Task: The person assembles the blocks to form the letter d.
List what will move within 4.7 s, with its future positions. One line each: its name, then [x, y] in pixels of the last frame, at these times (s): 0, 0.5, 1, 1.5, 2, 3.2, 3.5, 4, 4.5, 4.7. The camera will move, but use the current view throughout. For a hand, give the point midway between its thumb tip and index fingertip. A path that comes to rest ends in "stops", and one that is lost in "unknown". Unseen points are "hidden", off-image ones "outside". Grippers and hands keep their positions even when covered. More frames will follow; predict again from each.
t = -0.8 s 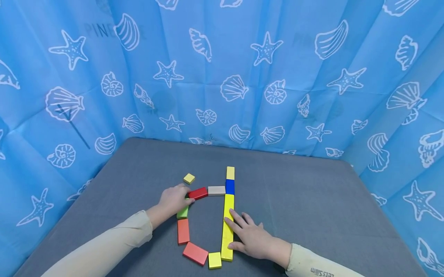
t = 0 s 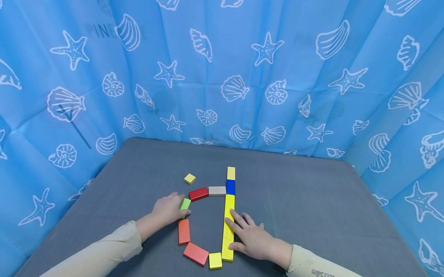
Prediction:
left hand: [191, 207] [192, 206] [185, 216] [179, 230] [177, 228] [189, 265] [189, 263] outside [210, 276] [211, 276]

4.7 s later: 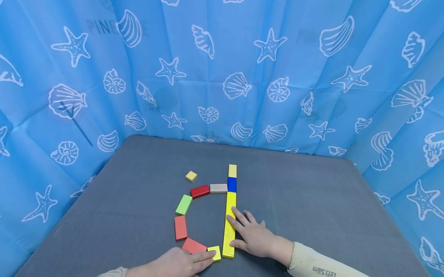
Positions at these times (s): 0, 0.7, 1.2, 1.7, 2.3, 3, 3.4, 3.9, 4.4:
left hand: [212, 273] outside [213, 268] [209, 266] [187, 246] [189, 246] [189, 246] [185, 217] [187, 220]

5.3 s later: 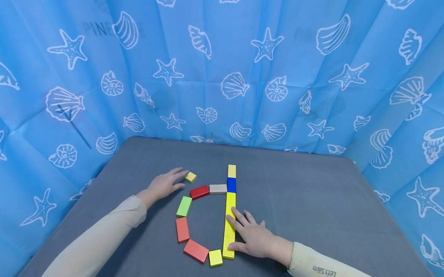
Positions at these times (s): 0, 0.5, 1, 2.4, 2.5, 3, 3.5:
small pale yellow square block: [191, 177] [191, 178] [191, 178] [191, 219] [194, 225] [212, 256] [230, 270]
left hand: [190, 180] [193, 181] [194, 181] [193, 224] [196, 229] [215, 259] [232, 276]
right hand: [230, 231] [231, 211] [232, 212] unknown

